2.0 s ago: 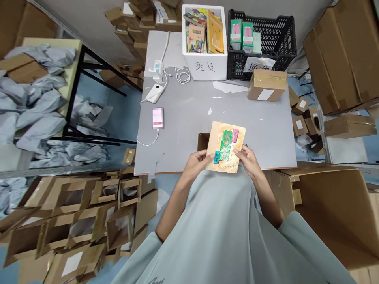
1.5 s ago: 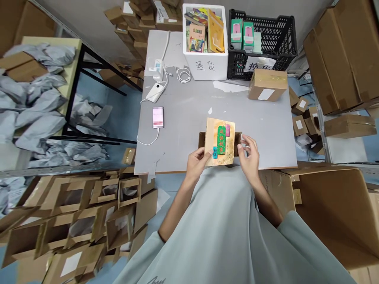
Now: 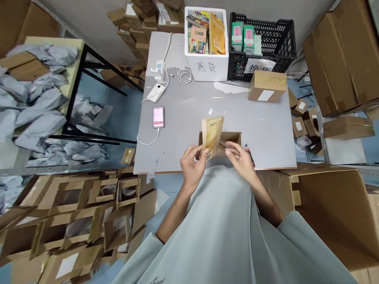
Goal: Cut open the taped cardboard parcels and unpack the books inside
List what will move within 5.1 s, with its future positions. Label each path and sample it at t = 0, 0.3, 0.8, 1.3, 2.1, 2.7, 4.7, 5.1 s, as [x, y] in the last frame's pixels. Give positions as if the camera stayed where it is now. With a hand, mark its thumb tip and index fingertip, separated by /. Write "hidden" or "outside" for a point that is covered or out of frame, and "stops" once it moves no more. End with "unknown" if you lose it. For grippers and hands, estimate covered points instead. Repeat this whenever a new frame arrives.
yellow book with green title panel: [213, 136] [220, 140] [219, 150] [222, 148] [220, 147] [219, 148] [207, 140] [194, 137]
left hand: [210, 148]/[209, 150] [219, 157]/[222, 155] [206, 148]/[206, 148] [208, 155]/[204, 152] [206, 153]/[201, 138] [205, 152]/[205, 154] [197, 136]/[200, 137] unknown
right hand: [226, 150]/[225, 143] [214, 153]/[216, 146] [232, 148]/[224, 147] [227, 155]/[225, 150] [231, 150]/[235, 131] [234, 149]/[233, 154] [212, 144]/[207, 141] [188, 141]/[188, 130]

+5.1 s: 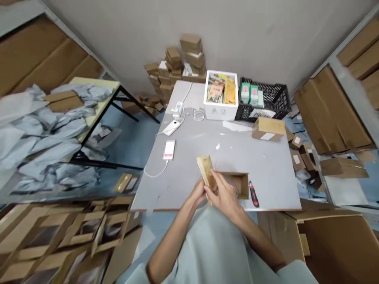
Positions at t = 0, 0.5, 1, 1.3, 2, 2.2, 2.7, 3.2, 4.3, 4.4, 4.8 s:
yellow book with green title panel: [206, 174] [217, 164] [218, 85] [215, 91] stops
open cardboard box with packing wrap: [232, 185] [232, 185] [232, 185] [232, 185] [225, 186] [221, 192] [177, 221] outside hidden hidden hidden
right hand: [207, 186]/[207, 174] [222, 165]/[220, 166] [224, 99]/[225, 102] [244, 157]/[244, 157] [247, 185]/[240, 184] [245, 185]/[238, 184] [208, 205]/[207, 200] outside outside outside outside

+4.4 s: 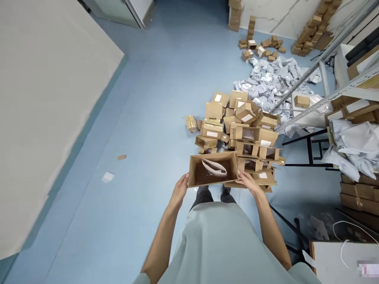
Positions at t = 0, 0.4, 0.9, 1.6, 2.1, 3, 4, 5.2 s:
open cardboard box with packing wrap: [213, 169] [204, 141] [206, 115] [252, 147] hidden hidden hidden hidden
left hand: [190, 173]/[195, 172] [188, 145]/[193, 144] [190, 129]/[193, 124] [235, 200]/[238, 198] outside outside outside outside
right hand: [237, 172]/[233, 171] [226, 149]/[224, 151] [226, 131]/[226, 134] [253, 207]/[248, 198] outside outside outside outside

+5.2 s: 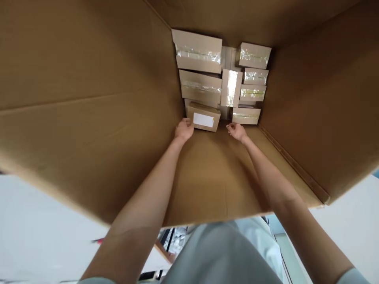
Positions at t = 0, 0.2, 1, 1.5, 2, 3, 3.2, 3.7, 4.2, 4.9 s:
small taped parcel with white label: [203, 118] [203, 119] [210, 126] outside outside [58, 264] stops
narrow parcel with yellowish tape: [231, 88] [231, 88] [231, 88] [231, 88] [231, 88] [231, 88] [231, 88] [227, 85] [233, 101] hidden
left hand: [191, 124]/[190, 122] [191, 116]/[184, 114] [191, 122]/[187, 121] unknown

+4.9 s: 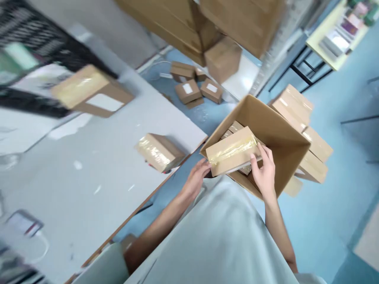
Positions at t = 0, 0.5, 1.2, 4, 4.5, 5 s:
narrow parcel with yellowish tape: [233, 151] [172, 134] [166, 135] stops
tall taped parcel with white label: [231, 141] [231, 141] [231, 141] [231, 150] [168, 176] [72, 236]
tall taped parcel with white label: hidden hidden hidden [258, 163] [220, 167] [91, 211]
left hand: [209, 165]/[208, 160] [154, 127]/[153, 122] [229, 156]/[232, 154] [234, 152]/[219, 142] [155, 187]/[130, 167] [78, 234]/[24, 256]
right hand: [252, 156]/[255, 141] [179, 154]/[181, 149] [235, 166]/[234, 164] [249, 166]/[268, 164] [216, 180]/[243, 154] [109, 215]/[109, 177]

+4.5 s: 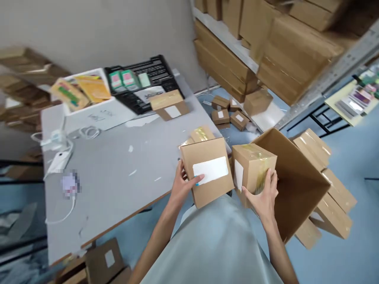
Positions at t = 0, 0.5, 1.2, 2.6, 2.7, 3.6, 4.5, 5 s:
small taped parcel with white label: [188, 145] [188, 145] [188, 145] [188, 145] [188, 145] [176, 149] [124, 133] [118, 125]
narrow parcel with yellowish tape: [202, 134] [202, 134] [202, 134] [202, 134] [202, 134] [191, 138] [142, 125] [137, 117]
tall taped parcel with white label: [207, 171] [115, 202] [113, 197] [70, 144] stops
tall taped parcel with white label: [253, 172] [144, 182] [131, 182] [95, 132] stops
left hand: [201, 174]/[187, 156] [122, 201]/[83, 204] [116, 213]/[107, 212] unknown
right hand: [243, 186]/[271, 168] [153, 190]/[167, 160] [146, 191]/[162, 177] [126, 160]/[136, 158] [140, 170]/[151, 169] [196, 142]/[202, 142] [151, 131]/[161, 130] [144, 123]/[158, 121]

